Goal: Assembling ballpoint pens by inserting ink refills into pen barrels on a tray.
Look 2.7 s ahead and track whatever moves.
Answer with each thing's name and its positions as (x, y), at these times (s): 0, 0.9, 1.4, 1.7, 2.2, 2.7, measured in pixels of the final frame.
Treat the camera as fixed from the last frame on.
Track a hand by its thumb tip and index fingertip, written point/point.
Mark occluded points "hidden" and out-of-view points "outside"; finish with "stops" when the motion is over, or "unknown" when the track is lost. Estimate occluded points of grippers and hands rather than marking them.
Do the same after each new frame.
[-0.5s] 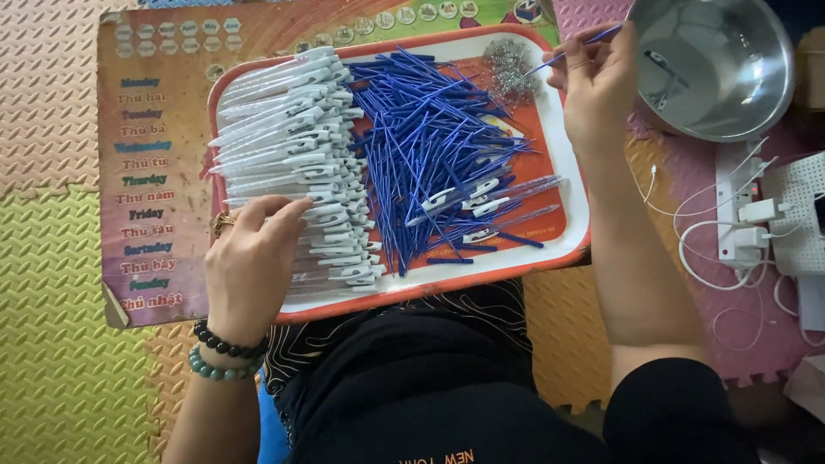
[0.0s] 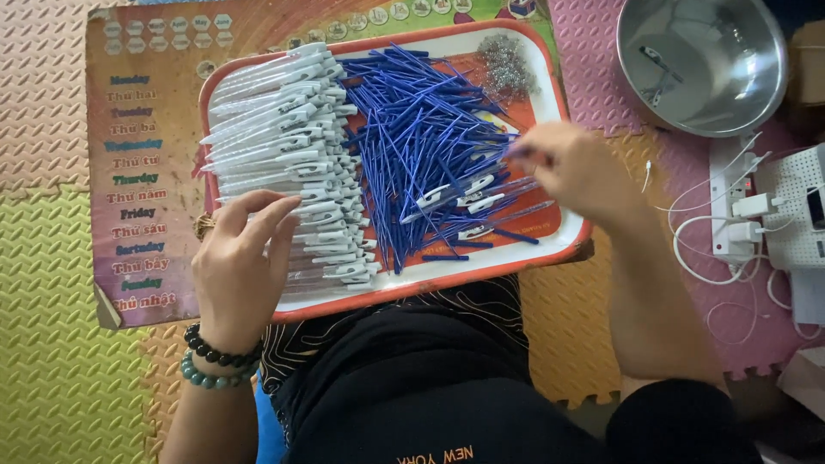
blue ink refill: (513, 153) (454, 208) (447, 198) (449, 201) (461, 217) (462, 227)
clear pen barrel with white clip: hidden (422, 212) (407, 253) (399, 250) (405, 257) (406, 257)
left hand: (292, 216)/(298, 199) (417, 236)/(402, 182) (407, 244)/(414, 217) (400, 244)/(403, 215) (406, 249)/(400, 201) (408, 252)/(402, 203)
right hand: (521, 155)/(514, 152) (450, 222)/(446, 214) (472, 169)/(441, 185) (412, 233)/(416, 224) (409, 237)/(421, 229) (406, 237)/(420, 234)

